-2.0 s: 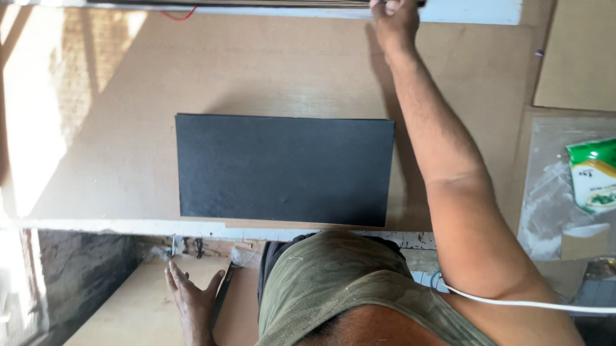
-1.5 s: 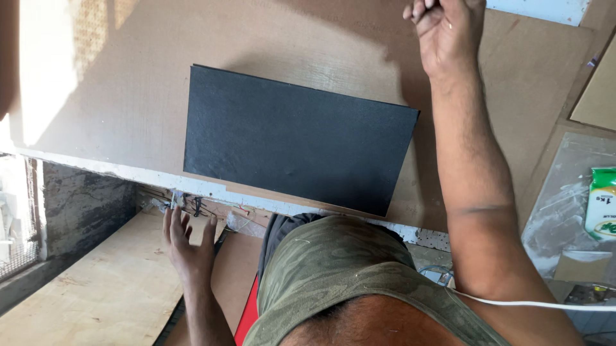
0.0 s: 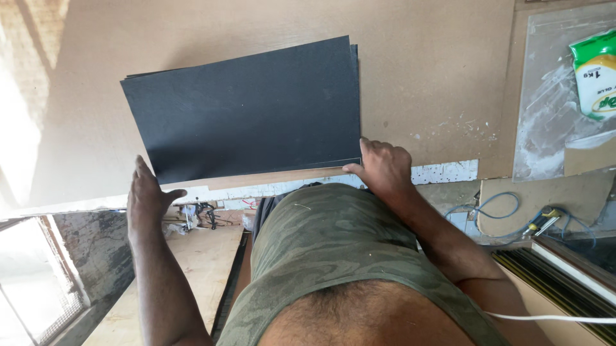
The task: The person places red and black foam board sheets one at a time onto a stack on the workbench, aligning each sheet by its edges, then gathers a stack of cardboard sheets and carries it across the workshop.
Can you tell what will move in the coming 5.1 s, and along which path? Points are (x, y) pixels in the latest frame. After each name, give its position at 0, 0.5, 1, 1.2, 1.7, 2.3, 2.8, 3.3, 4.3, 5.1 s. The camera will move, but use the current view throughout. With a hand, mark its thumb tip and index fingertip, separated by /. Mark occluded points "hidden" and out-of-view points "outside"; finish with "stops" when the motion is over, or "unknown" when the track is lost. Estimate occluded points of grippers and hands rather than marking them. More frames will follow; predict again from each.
stack of black foam board sheets: (248, 113) (248, 117) (254, 108) (250, 107) (97, 129) outside outside hidden hidden hidden
clear plastic sheet with green and white glue packet: (568, 96) (568, 96) (568, 96) (568, 96) (568, 96) (568, 96) (568, 96) (568, 96) (594, 92) outside
left hand: (190, 194)/(137, 155) (183, 185)/(148, 162) (162, 141)/(162, 140) (157, 141)/(160, 140) (37, 202)/(54, 199) (24, 190)/(41, 194) (10, 209)/(32, 201) (201, 167)/(184, 163) (506, 152)/(481, 124) (551, 196)/(539, 185)
right hand: (345, 173)/(368, 139) (347, 180)/(371, 165) (361, 101)/(354, 105) (343, 100)/(342, 99) (121, 59)/(139, 59) outside (215, 198)/(223, 194) (343, 261)/(334, 257) (612, 155)/outside outside

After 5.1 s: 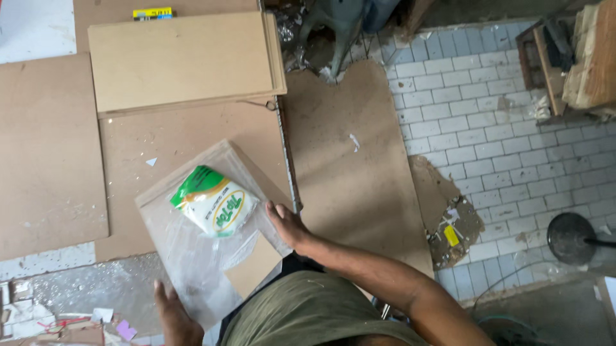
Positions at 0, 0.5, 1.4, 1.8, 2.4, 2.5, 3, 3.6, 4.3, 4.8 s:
clear plastic sheet with green and white glue packet: (214, 234) (288, 93) outside outside hidden hidden hidden hidden hidden hidden
stack of tan cardboard sheets: (183, 61) (183, 61) (183, 61) (183, 61) (183, 61) (183, 61) (183, 61) (183, 61) (180, 65) (207, 26)
left hand: (158, 283)/(186, 272) (243, 154)/(258, 149) outside outside outside outside outside (257, 43)/(256, 62) (208, 83)/(217, 105) (187, 88)/(155, 115)
right hand: (268, 203)/(273, 217) (376, 88)/(361, 100) outside outside outside outside outside outside (209, 26)/(220, 35) outside

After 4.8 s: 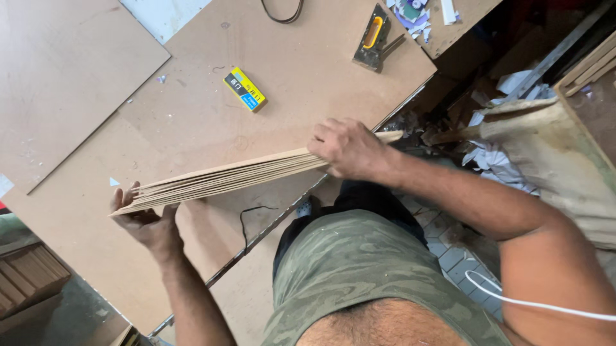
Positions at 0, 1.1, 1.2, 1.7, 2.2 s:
stack of tan cardboard sheets: (255, 173) (421, 195) (498, 231) (450, 163) (484, 52)
left hand: (177, 199)/(123, 197) (330, 159)/(324, 138) (381, 164)/(375, 141) (375, 159)/(375, 122) (369, 167)/(367, 124)
right hand: (328, 161)/(324, 147) (559, 260)/(576, 252) outside (496, 148)/(509, 156) (477, 68)/(485, 68)

